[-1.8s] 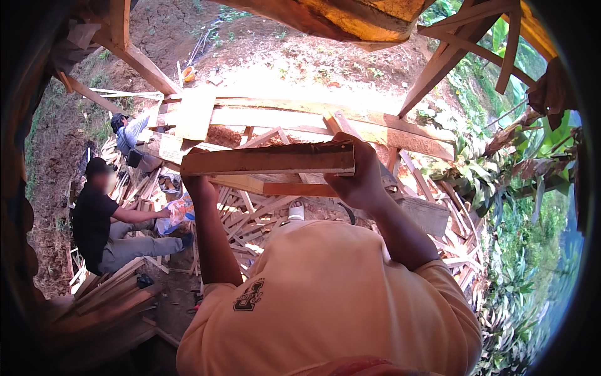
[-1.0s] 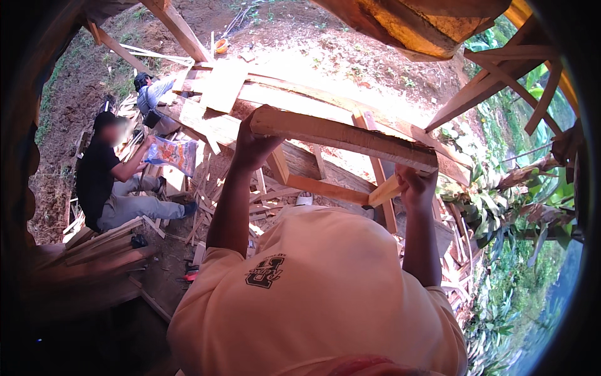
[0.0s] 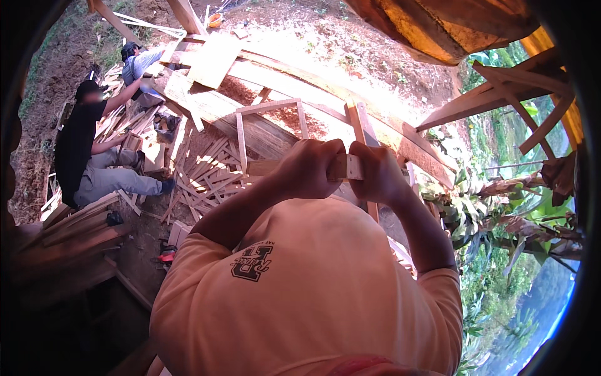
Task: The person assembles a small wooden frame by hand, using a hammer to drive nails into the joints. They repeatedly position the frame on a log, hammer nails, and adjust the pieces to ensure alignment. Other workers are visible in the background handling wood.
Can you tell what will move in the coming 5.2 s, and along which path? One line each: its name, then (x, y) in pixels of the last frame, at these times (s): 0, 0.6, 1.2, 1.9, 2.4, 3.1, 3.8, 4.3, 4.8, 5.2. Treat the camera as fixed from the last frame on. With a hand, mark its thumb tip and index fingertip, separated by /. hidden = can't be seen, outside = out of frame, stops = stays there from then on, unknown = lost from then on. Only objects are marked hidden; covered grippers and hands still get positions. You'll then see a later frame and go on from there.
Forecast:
square wooden frame: (315, 169) (307, 140) (273, 142) (277, 146) (275, 147) (275, 146) (277, 140) (285, 125) (290, 125) (296, 129)
left hand: (336, 171)/(336, 157) (280, 127)/(275, 130) (246, 132)/(244, 135) (247, 139)/(239, 147) (248, 144)/(241, 147) (247, 148)/(238, 149) (246, 135)/(238, 139) (255, 129)/(253, 131) (254, 136)/(248, 129) (261, 136)/(255, 132)
right hand: (354, 169)/(356, 158) (328, 125)/(337, 103) (327, 157)/(338, 157) (315, 163)/(321, 161) (314, 168)/(320, 163) (313, 172)/(320, 176) (315, 159)/(314, 168) (323, 149)/(325, 157) (334, 155)/(333, 163) (335, 158)/(335, 169)

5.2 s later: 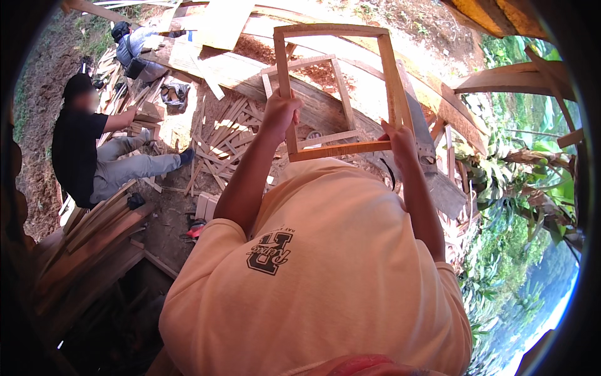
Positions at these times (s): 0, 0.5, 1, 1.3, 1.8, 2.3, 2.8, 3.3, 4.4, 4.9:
square wooden frame: (340, 92) (318, 106) (307, 105) (306, 103) (306, 104) (305, 104) (307, 101) (309, 103) stops
left hand: (302, 102)/(294, 99) (285, 113)/(284, 114) (278, 121)/(266, 120) (277, 124)/(267, 120) (273, 125)/(264, 119) (270, 122)/(261, 119) (276, 121)/(268, 117) (283, 123)/(270, 121) (293, 132)/(289, 133) (292, 131)/(290, 132)
right hand: (382, 123)/(382, 134) (359, 127)/(362, 132) (347, 142)/(360, 135) (344, 142)/(351, 144) (341, 139)/(341, 142) (341, 136)/(342, 137) (345, 133)/(342, 141) (349, 136)/(351, 145) (358, 140)/(360, 148) (357, 139)/(358, 148)

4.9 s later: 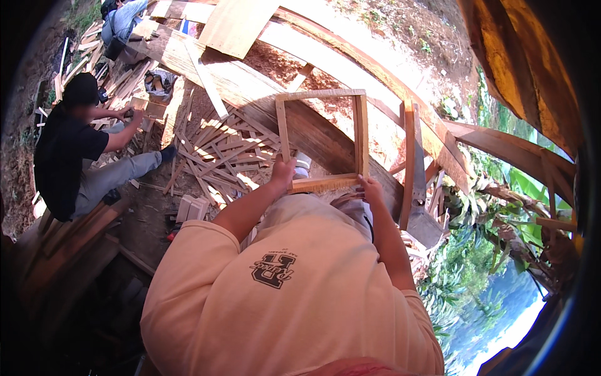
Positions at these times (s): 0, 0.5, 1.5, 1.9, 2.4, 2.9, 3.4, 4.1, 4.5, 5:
left hand: (295, 158)/(291, 157) (291, 154)/(278, 153) (287, 200)/(267, 184) (275, 180)/(258, 171) (287, 144)/(271, 142) (295, 143)/(283, 145) (299, 143)/(287, 145) (298, 142)/(286, 144) (295, 142)/(282, 144) (291, 149)/(276, 142)
right hand: (358, 176)/(358, 183) (356, 173)/(355, 179) (419, 226)/(412, 224) (410, 203)/(407, 200) (369, 176)/(374, 170) (363, 172)/(371, 167) (370, 169)/(377, 162) (369, 167)/(375, 161) (364, 169)/(370, 166) (379, 206)/(382, 207)

